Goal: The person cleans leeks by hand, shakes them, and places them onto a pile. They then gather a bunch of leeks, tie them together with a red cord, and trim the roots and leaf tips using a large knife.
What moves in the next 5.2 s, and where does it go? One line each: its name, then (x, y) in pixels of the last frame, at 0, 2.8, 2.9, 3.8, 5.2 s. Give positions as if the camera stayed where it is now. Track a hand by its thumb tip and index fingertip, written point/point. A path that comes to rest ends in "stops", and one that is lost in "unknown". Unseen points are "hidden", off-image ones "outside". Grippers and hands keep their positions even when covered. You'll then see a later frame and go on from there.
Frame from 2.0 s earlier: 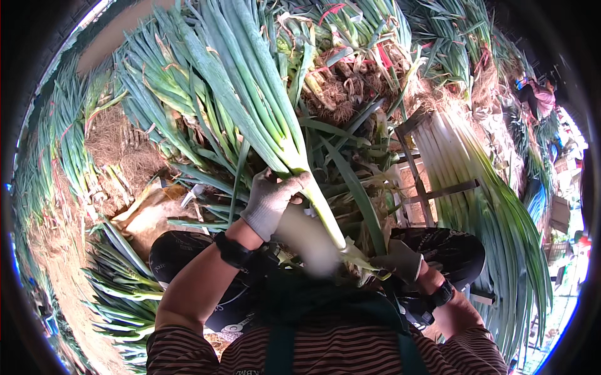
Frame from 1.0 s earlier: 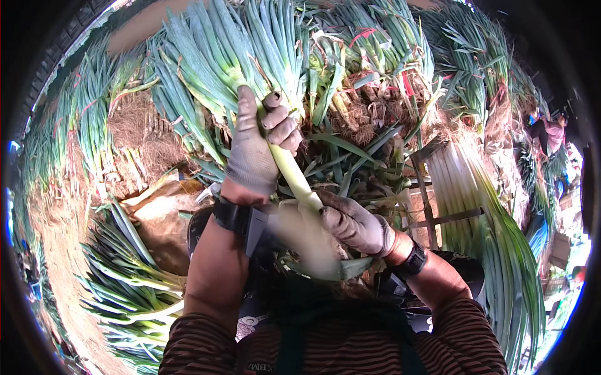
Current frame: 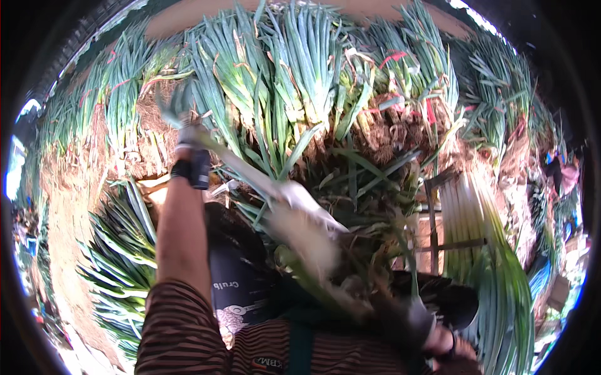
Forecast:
thick leek with white stalk: (197, 139) (247, 125) (242, 125) (413, 126) (570, 255)
left hand: (192, 116)/(208, 121) (230, 94)/(244, 103) (226, 95)/(240, 104) (356, 196)/(366, 151) (484, 222)/(495, 214)
right hand: (371, 310)/(379, 303) (408, 243)/(398, 231) (419, 247)/(410, 234) (440, 107)/(420, 109) unknown

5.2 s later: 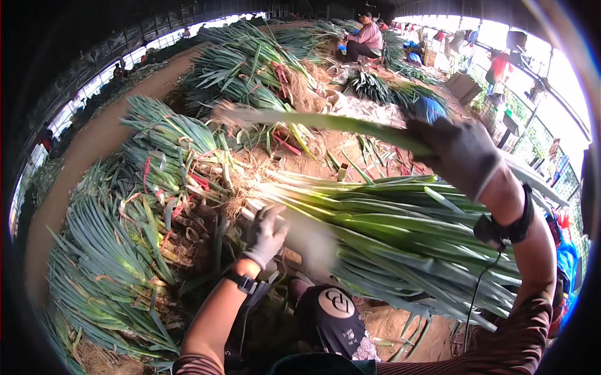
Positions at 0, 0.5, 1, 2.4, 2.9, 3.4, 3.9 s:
thick leek with white stalk: (385, 133) (379, 184) (359, 186) (349, 189) stops
left hand: (284, 224)/(283, 209) (317, 210)/(311, 201) (314, 210)/(308, 202) (319, 204)/(312, 196) (318, 204)/(311, 194) (279, 209)/(283, 190) (266, 193)/(258, 174)
right hand: (422, 155)/(416, 128) (410, 209)/(415, 190) (401, 201)/(390, 182) (418, 260)/(402, 226) (414, 257)/(400, 225) (413, 262)/(402, 228) (417, 256)/(402, 224)

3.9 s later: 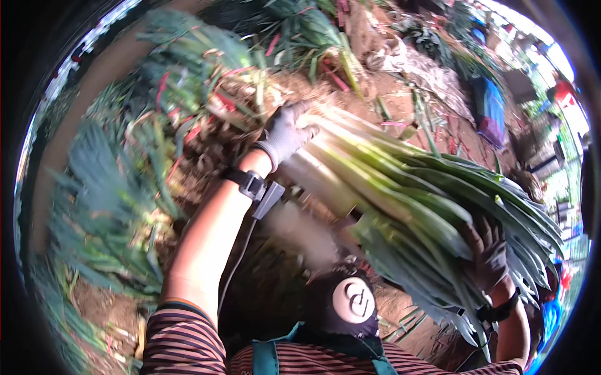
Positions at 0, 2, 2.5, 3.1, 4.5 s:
thin green leek: hidden (124, 283) (125, 314) hidden hidden
heap of leek peelings: (268, 277) (268, 277) (268, 277) (268, 277) (252, 275)
left hand: (316, 130)/(310, 104) (125, 317)/(126, 311) (120, 312)/(126, 306) (219, 331)/(220, 328) (220, 329)/(226, 322)
right hand: (463, 261)/(468, 224) (135, 296)/(134, 289) (178, 284)/(182, 284) (259, 229)/(272, 217) (237, 269)/(246, 268)

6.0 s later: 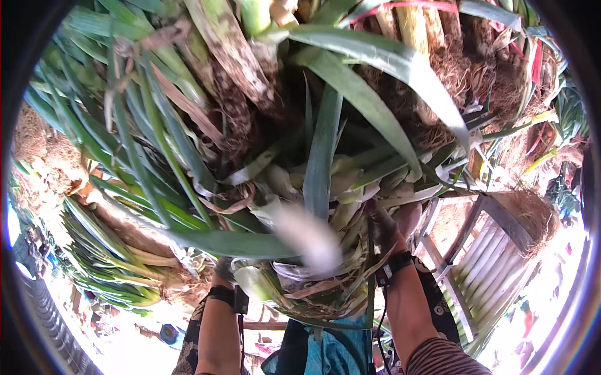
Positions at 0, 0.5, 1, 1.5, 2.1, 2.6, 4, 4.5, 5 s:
heap of leek peelings: (300, 239) (326, 271) (333, 71) hidden hidden hidden hidden hidden hidden
leek bundle tied with red cord: outside outside outside outside outside outside (501, 45) (464, 79) (503, 112)
left hand: (229, 242)/(240, 240) (241, 290)/(258, 285) unknown
right hand: (364, 200)/(353, 190) (407, 241)/(396, 230) unknown

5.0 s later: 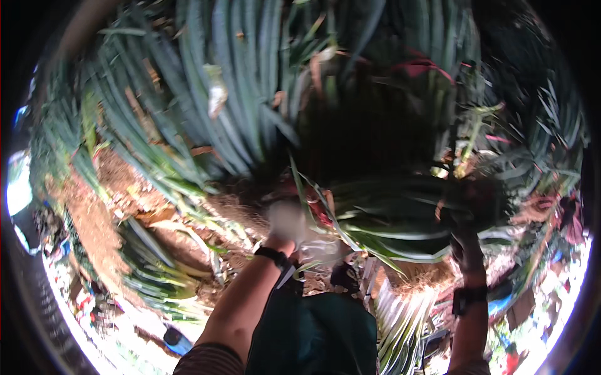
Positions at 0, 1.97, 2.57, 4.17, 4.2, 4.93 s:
leek bundle tied with red cord: (385, 216) (188, 127) stops
leek bundle tied with red cord: (423, 84) (423, 84) (423, 84) (438, 124) (434, 126) (431, 200)
left hand: (304, 220)/(301, 209) (286, 253)/(284, 260) (283, 273)/(285, 276) (326, 251)/(325, 246) (339, 247)/(336, 239) (280, 239)/(290, 223)
right hand: (454, 230)/(454, 227) (286, 184)/(291, 169) (423, 209)/(430, 206) (468, 210)/(462, 205) (466, 217)/(461, 209) (451, 204)/(449, 206)

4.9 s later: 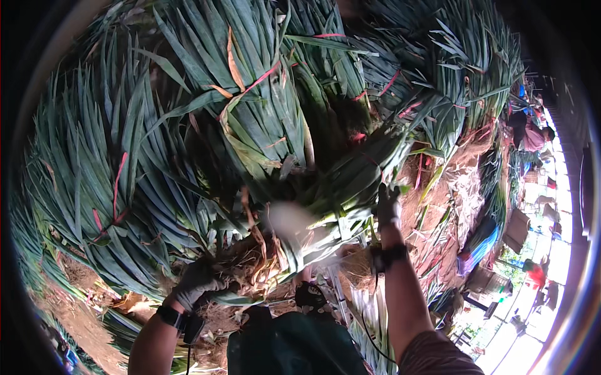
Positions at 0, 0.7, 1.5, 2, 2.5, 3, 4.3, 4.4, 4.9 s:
leek bundle tied with red cord: (343, 192) (312, 189) (143, 158) stops
leek bundle tied with red cord: (338, 80) (338, 80) (338, 80) (338, 80) (338, 80) (338, 80) (337, 91) (316, 120) (295, 159)
left hand: (214, 287)/(216, 270) (218, 306)/(210, 297) (242, 153)/(227, 105) (234, 164)/(226, 104) (232, 167)/(220, 111) (247, 145)/(265, 89) (239, 136)/(251, 99) (246, 142)/(249, 102) (263, 222)/(249, 223)
right hand: (364, 186)/(366, 187) (326, 209)/(312, 177) (320, 188)/(321, 188) (328, 172)/(332, 164) (313, 176)/(317, 176) (332, 148)/(337, 149) (295, 198)/(298, 192) (258, 243)/(261, 232) (317, 175)/(331, 157)

